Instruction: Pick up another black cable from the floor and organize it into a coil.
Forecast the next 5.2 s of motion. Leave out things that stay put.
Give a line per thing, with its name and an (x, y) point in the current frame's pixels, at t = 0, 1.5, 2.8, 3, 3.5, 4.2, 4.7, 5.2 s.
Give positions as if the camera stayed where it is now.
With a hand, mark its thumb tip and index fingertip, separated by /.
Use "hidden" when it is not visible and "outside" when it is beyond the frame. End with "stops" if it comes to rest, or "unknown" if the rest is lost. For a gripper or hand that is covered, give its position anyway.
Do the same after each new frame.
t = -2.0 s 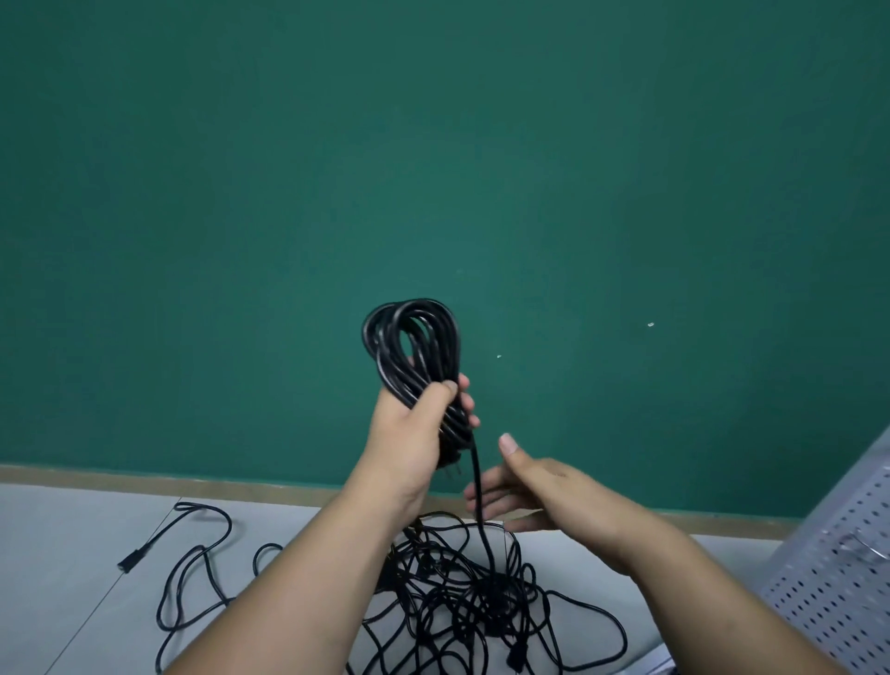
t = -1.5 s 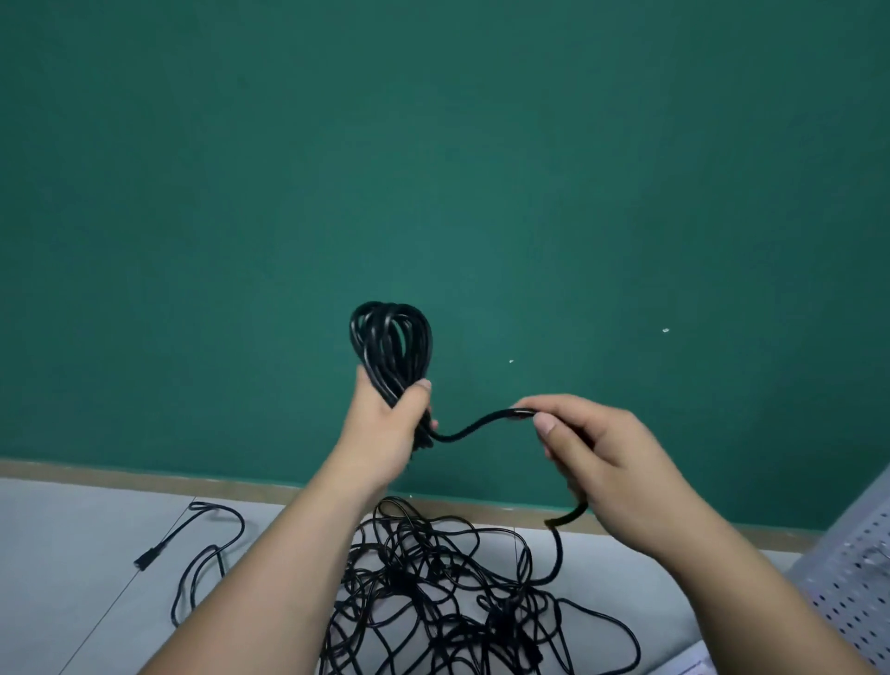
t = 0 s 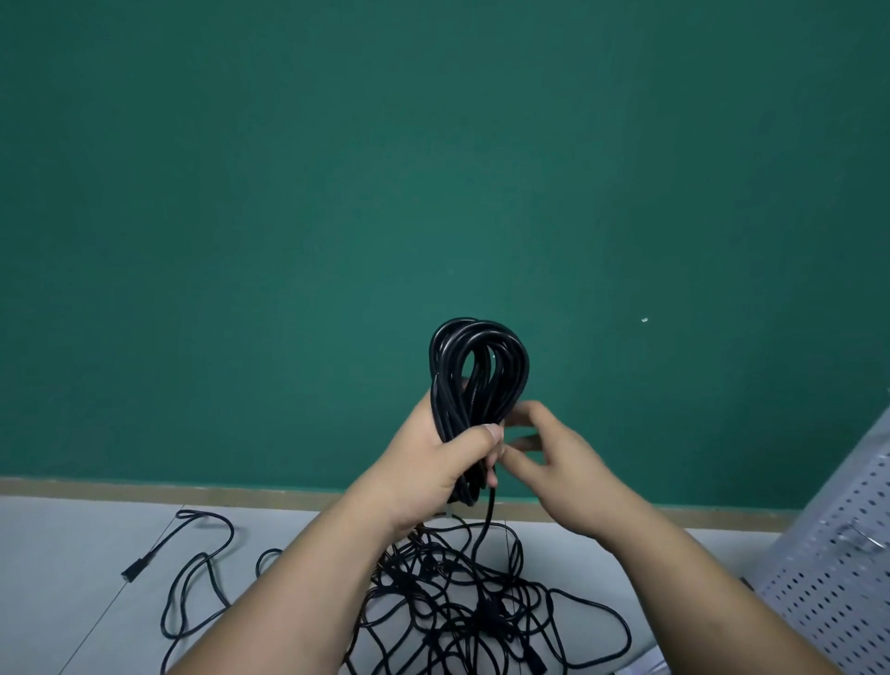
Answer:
black power cable: (476, 397) (446, 390) (520, 463) (518, 469) (509, 473) (488, 414) (472, 430) (532, 546)
left hand: (494, 427)/(486, 429) (461, 401)/(488, 398) (539, 437)/(541, 474) (530, 506)/(523, 475) (487, 522)/(490, 490) (491, 454)/(467, 410) (457, 482)/(452, 434) (512, 581)/(497, 534)
right hand: (497, 444)/(497, 426) (502, 443)/(520, 479) (508, 452)/(531, 411) (518, 456)/(534, 428) (537, 453)/(525, 448) (518, 451)/(515, 482) (473, 476)/(498, 493) (508, 465)/(518, 463)

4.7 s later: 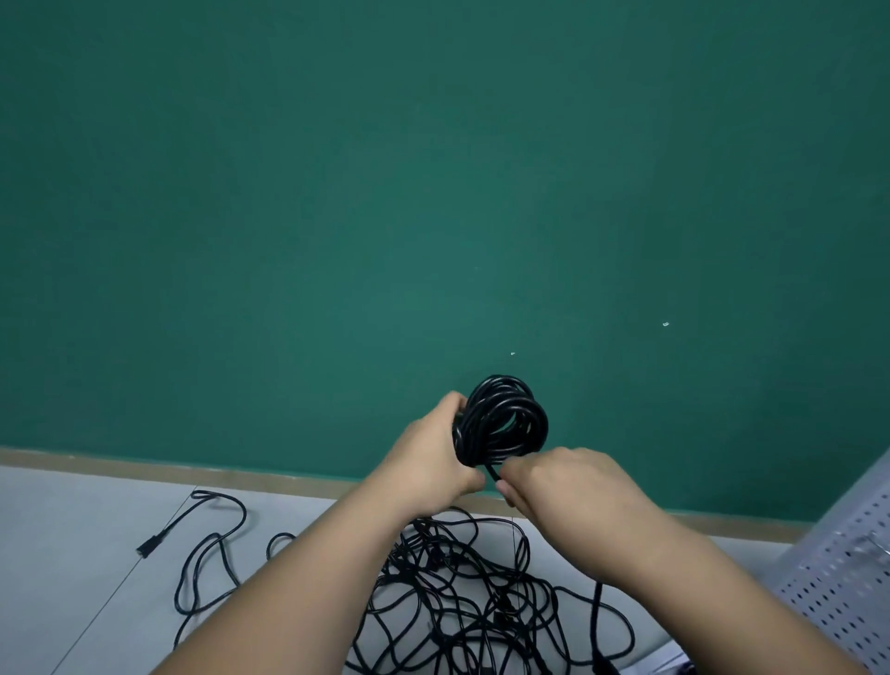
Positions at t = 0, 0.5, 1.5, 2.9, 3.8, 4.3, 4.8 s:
black power cable: (496, 425) (554, 540) (496, 408) (587, 503) (500, 390) (502, 397) (551, 410)
left hand: (479, 475)/(475, 428) (532, 573)/(518, 528) (503, 410)/(489, 415) (575, 496)/(564, 497) (494, 387)/(493, 386) (491, 383)/(502, 403) (546, 413)/(532, 411)
right hand: (498, 469)/(522, 487) (534, 460)/(543, 459) (534, 450)/(535, 464) (583, 418)/(574, 437) (558, 450)/(537, 428) (571, 395)/(563, 384) (580, 427)/(562, 432)

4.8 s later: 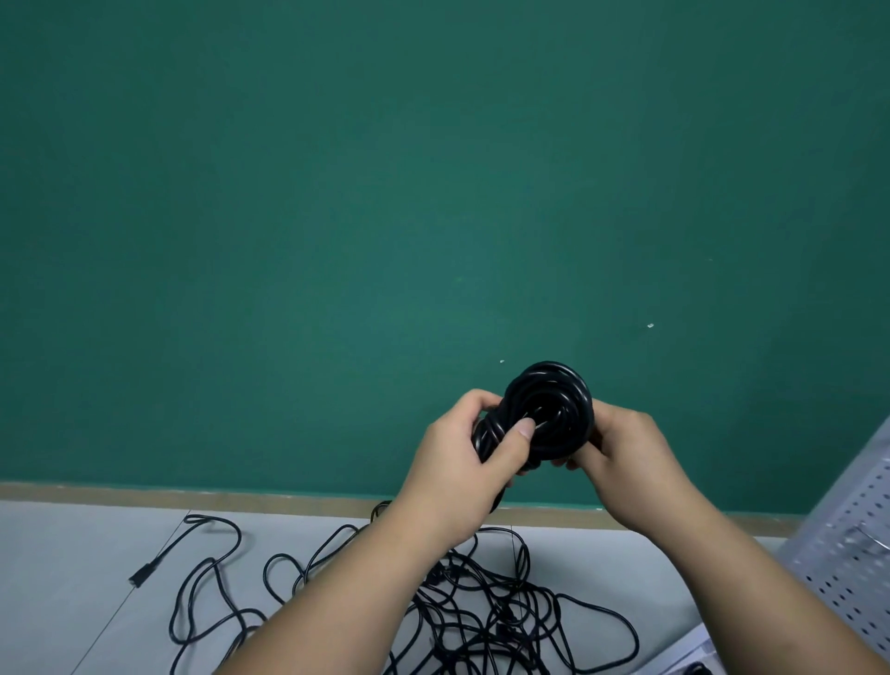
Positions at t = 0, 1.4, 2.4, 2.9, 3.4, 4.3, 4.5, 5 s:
black power cable: (537, 418) (478, 427) (506, 446) (506, 444) (505, 443) (496, 435) (508, 441) (520, 437)
left hand: (531, 422)/(518, 420) (453, 358)/(518, 400) (490, 378)/(538, 430) (506, 387)/(536, 425) (493, 379)/(541, 420) (473, 370)/(531, 418) (493, 370)/(537, 418) (492, 395)/(536, 420)
right hand: (567, 434)/(549, 439) (537, 415)/(533, 438) (540, 423)/(558, 455) (542, 407)/(541, 422) (556, 394)/(548, 405) (540, 397)/(538, 390) (538, 398)/(536, 393) (545, 397)/(544, 388)

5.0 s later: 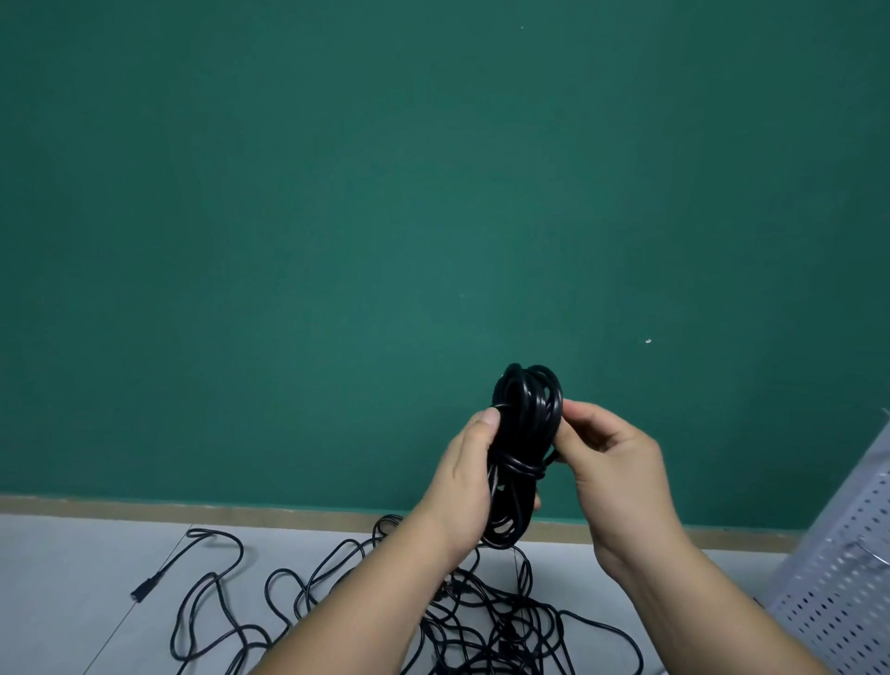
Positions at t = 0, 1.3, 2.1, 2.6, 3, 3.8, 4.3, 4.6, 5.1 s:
black power cable: (520, 451) (520, 433) (527, 436) (518, 457) (512, 458) (488, 446) (457, 436) (474, 435) (481, 438)
left hand: (493, 410)/(536, 435) (489, 403)/(510, 427) (497, 415)/(529, 407) (507, 416)/(525, 422) (497, 413)/(516, 436) (489, 404)/(489, 438) (437, 387)/(446, 410) (469, 401)/(471, 408) (465, 406)/(465, 420)
right hand: (544, 412)/(543, 403) (570, 391)/(550, 378) (546, 401)/(565, 375) (523, 448)/(507, 411) (519, 433)/(520, 406) (562, 407)/(540, 405) (508, 482)/(492, 459) (503, 486)/(502, 466) (499, 474)/(497, 473)

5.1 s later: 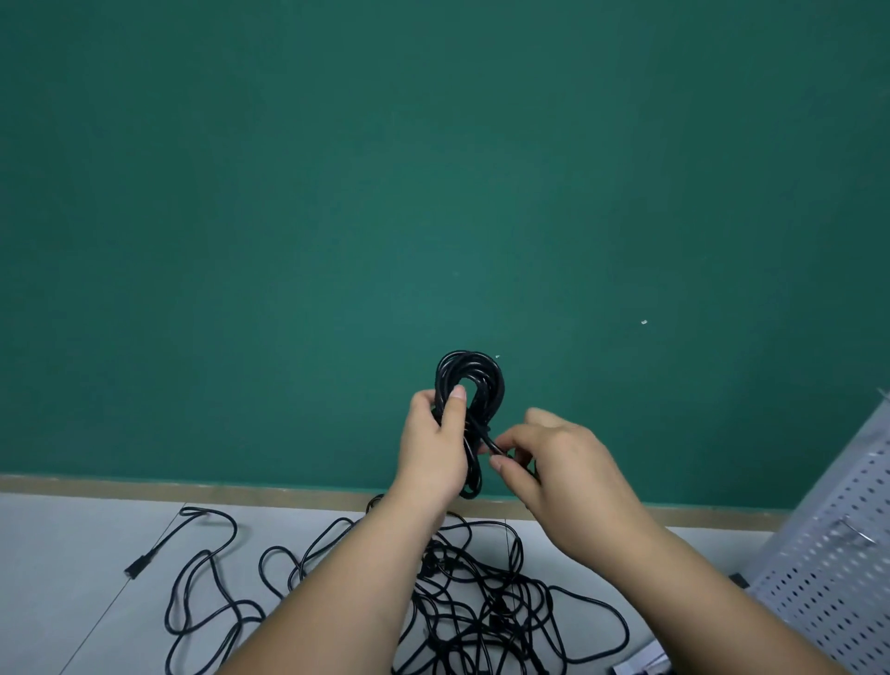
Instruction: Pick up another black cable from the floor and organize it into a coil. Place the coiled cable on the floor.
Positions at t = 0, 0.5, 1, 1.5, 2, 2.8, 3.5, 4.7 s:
black power cable: (474, 416) (465, 423) (537, 450) outside outside outside outside outside
black power cable: hidden hidden hidden hidden hidden outside outside (432, 387)
left hand: (458, 385)/(459, 399) (499, 418)/(475, 406) (541, 430)/(542, 428) (628, 605)/(634, 637) outside outside outside (416, 422)/(427, 427)
right hand: (491, 453)/(489, 451) (510, 462)/(487, 439) (551, 431)/(534, 418) (636, 630)/(634, 628) outside outside outside (502, 376)/(495, 370)

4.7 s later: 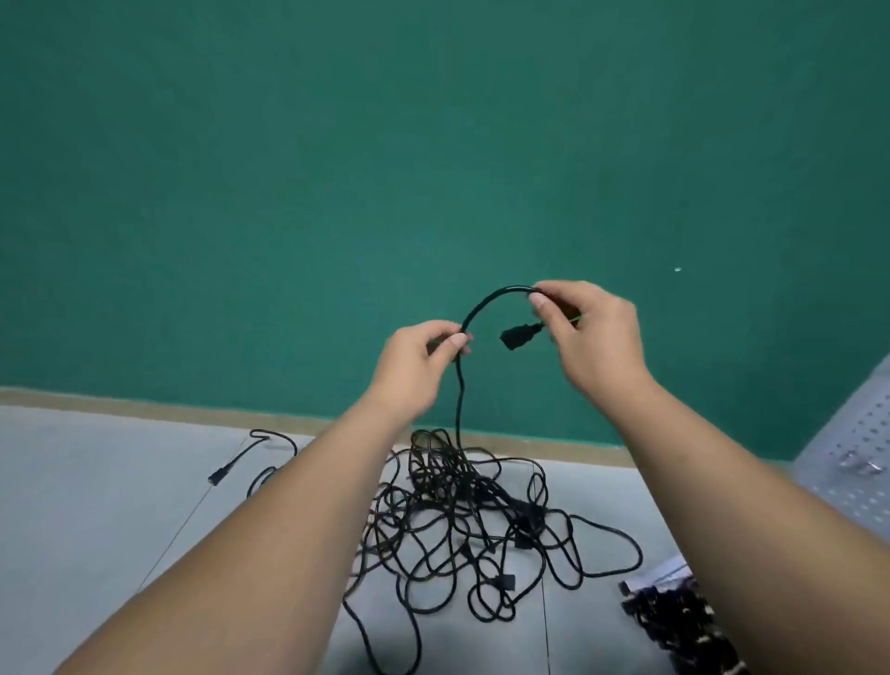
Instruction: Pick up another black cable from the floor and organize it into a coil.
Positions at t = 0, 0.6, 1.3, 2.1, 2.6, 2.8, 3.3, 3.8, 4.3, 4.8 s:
black power cable: (473, 313) (452, 228) (505, 354) (529, 331) (545, 345) (533, 340) (516, 331) (432, 303) (440, 306) (529, 323)
left hand: (459, 339)/(469, 343) (432, 243)/(446, 247) (499, 351)/(494, 346) (497, 314)/(504, 327) (550, 349)/(556, 373) (531, 337)/(544, 365) (515, 326)/(525, 348) (432, 283)/(449, 290) (430, 279)/(449, 293) (534, 322)/(534, 334)
right hand: (536, 295)/(530, 292) (533, 232)/(529, 227) (510, 314)/(500, 294) (547, 294)/(536, 293) (574, 284)/(561, 281) (561, 287)/(549, 284) (550, 286)/(538, 285) (482, 359)/(466, 372) (516, 318)/(502, 293) (544, 302)/(544, 290)

